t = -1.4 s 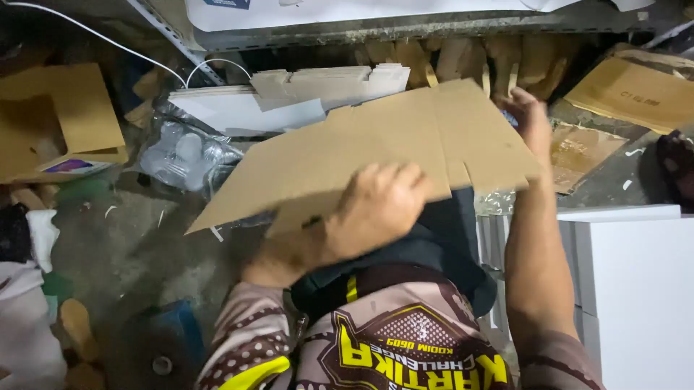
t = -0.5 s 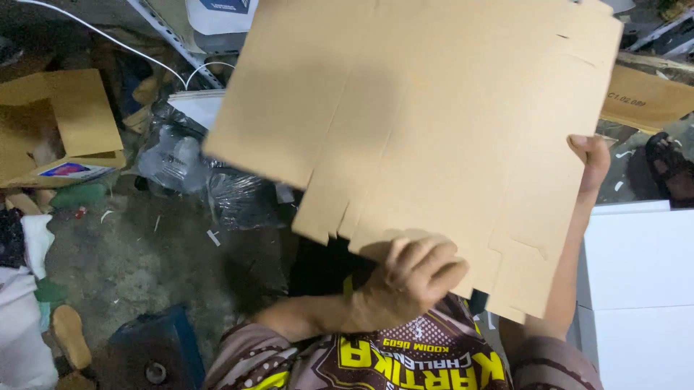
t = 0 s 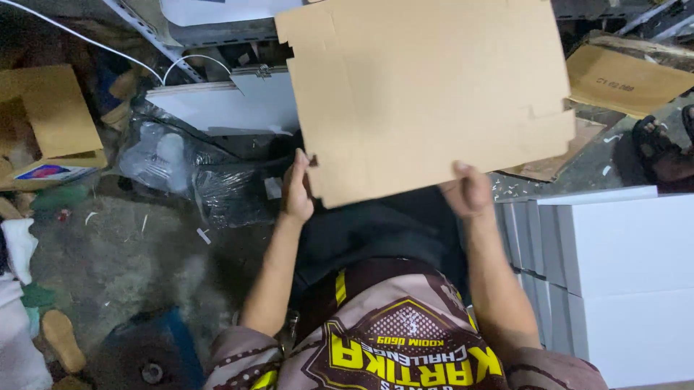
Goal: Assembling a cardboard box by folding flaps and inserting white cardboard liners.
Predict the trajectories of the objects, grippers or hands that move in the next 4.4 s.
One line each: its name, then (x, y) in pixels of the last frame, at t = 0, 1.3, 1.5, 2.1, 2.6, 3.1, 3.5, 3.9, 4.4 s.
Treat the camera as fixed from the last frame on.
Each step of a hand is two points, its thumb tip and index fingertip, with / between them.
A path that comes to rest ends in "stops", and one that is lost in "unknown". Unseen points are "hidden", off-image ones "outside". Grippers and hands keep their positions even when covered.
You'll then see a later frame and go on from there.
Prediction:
flat brown and white cardboard box blank: (428, 92) (387, 107) (390, 110) (384, 107) (382, 111) stops
left hand: (303, 153)/(317, 151) (277, 165)/(294, 164) (291, 175)/(299, 175) (303, 183)/(307, 178) (306, 183)/(307, 177) (312, 186)/(314, 179) (310, 185)/(313, 179) (309, 185)/(310, 179) (273, 163)/(267, 156)
right hand: (454, 165)/(452, 137) (379, 213)/(378, 215) (355, 288)/(381, 289) (408, 387)/(407, 372) (320, 190)/(327, 186) (319, 187)/(322, 182) (317, 180)/(320, 179) (327, 172)/(328, 172) (489, 201)/(488, 202)

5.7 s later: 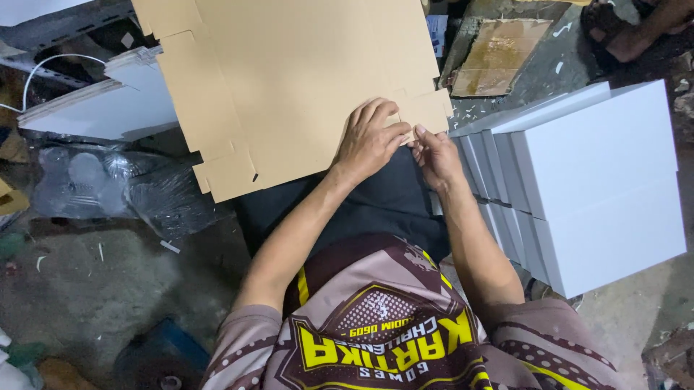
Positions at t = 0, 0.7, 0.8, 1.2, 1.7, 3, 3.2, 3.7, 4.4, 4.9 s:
flat brown and white cardboard box blank: (295, 76) (307, 75) (304, 77) (305, 80) (308, 83) (302, 97) (300, 93) (302, 90) stops
left hand: (405, 137)/(407, 129) (349, 151)/(341, 158) (310, 197)/(306, 204) (252, 218)/(253, 214) (298, 183)/(294, 144) (293, 200)/(289, 181) (281, 164)/(238, 145) (285, 149)/(256, 89) (283, 146)/(247, 93) (283, 147)/(248, 95)
right hand: (416, 127)/(420, 132) (437, 133)/(436, 132) (446, 139)/(446, 134) (401, 160)/(401, 136) (358, 167)/(342, 129) (368, 168)/(352, 142) (357, 135)/(345, 98) (347, 122)/(341, 64) (345, 185)/(351, 138) (362, 177)/(377, 127)

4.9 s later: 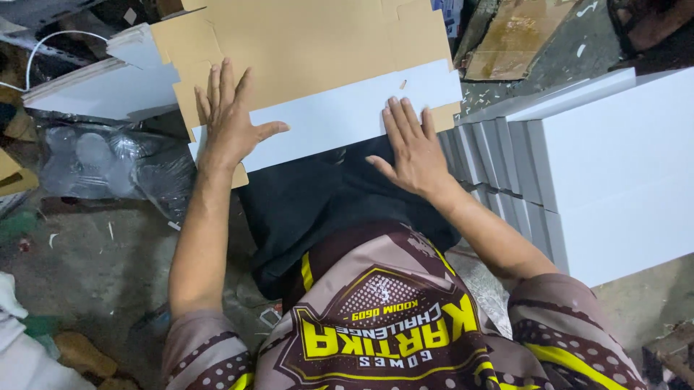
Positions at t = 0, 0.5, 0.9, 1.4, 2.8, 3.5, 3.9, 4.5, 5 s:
left hand: (288, 125)/(251, 69) (404, 144)/(384, 101) (326, 155)/(292, 122) (281, 142)/(256, 121) (390, 117)/(393, 115) (394, 122)/(393, 126) (397, 121)/(413, 118) (400, 125)/(410, 124) (402, 123)/(400, 129)
right hand: (368, 158)/(385, 106) (373, 162)/(380, 110) (366, 164)/(380, 111) (377, 161)/(393, 116) (411, 151)/(423, 118) (420, 140)/(435, 113) (418, 136)/(433, 109) (402, 131)/(412, 106) (403, 133)/(411, 119)

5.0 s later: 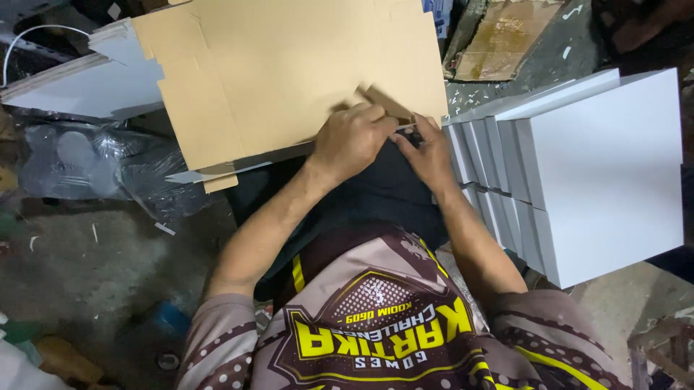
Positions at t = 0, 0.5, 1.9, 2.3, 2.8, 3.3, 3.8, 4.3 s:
flat brown and white cardboard box blank: (298, 74) (295, 77) (305, 75) (301, 76) (297, 76) (305, 74) (291, 72) (269, 76)
left hand: (391, 124)/(390, 130) (390, 118)/(386, 125) (386, 129)/(385, 134) (387, 129)/(387, 131) (384, 131)/(385, 128) (358, 148)/(345, 133) (343, 147)/(332, 148) (278, 188)/(279, 184)
right hand: (393, 134)/(401, 120) (391, 136)/(400, 130) (403, 131)/(403, 124) (396, 133)/(397, 127) (393, 138)/(400, 124) (386, 119)/(385, 102) (424, 94)/(436, 56) (295, 156)/(286, 124)

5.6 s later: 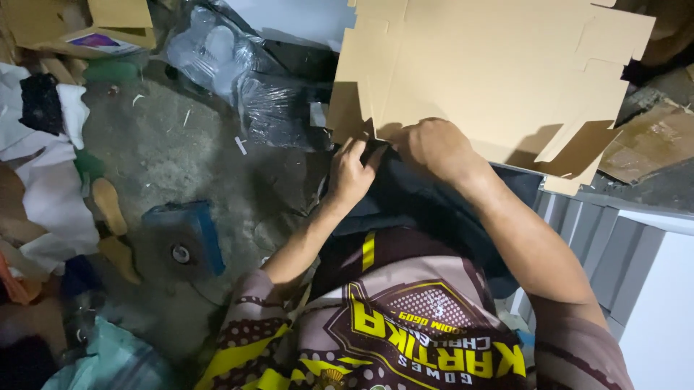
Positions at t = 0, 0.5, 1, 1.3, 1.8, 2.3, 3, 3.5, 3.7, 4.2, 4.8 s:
flat brown and white cardboard box blank: (483, 78) (483, 79) (484, 79) (486, 79) (486, 79) (484, 77) (497, 76) (499, 78) (494, 87) (470, 106) (465, 102)
left hand: (385, 149)/(379, 136) (385, 148)/(376, 125) (382, 147)/(370, 151) (387, 143)/(380, 148) (388, 143)/(383, 145) (394, 149)/(392, 122) (361, 109)/(352, 79) (355, 101)/(356, 95) (348, 123)/(346, 107) (343, 176)/(322, 134) (333, 91)/(328, 84)
right hand: (407, 143)/(411, 147) (405, 141)/(404, 146) (409, 139)/(400, 115) (399, 146)/(407, 143) (384, 141)/(386, 141) (437, 162)/(451, 133) (455, 166)/(468, 161) (629, 131)/(666, 122) (634, 175)/(657, 157) (563, 226)/(583, 215) (607, 155)/(610, 147)

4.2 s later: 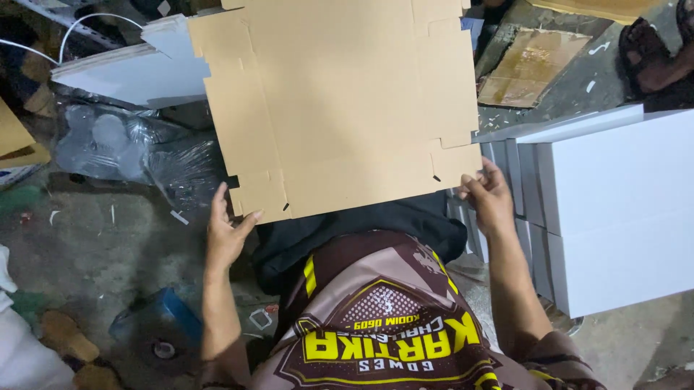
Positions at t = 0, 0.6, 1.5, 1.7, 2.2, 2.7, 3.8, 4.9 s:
flat brown and white cardboard box blank: (342, 106) (338, 103) (346, 123) (347, 122) (340, 111) (346, 101) (345, 111) (348, 145)
left hand: (257, 215)/(220, 184) (216, 140)/(212, 134) (232, 86)/(210, 52) (250, 88)/(231, 66) (243, 78)/(224, 56) (240, 72)/(212, 64) (230, 82)/(228, 80) (247, 127)/(266, 118)
right hand: (468, 175)/(481, 158) (472, 101)/(474, 93) (447, 55)/(467, 42) (432, 71)/(438, 27) (420, 63)/(447, 16) (441, 2)/outside (458, 50)/(465, 34) (422, 115)/(411, 102)

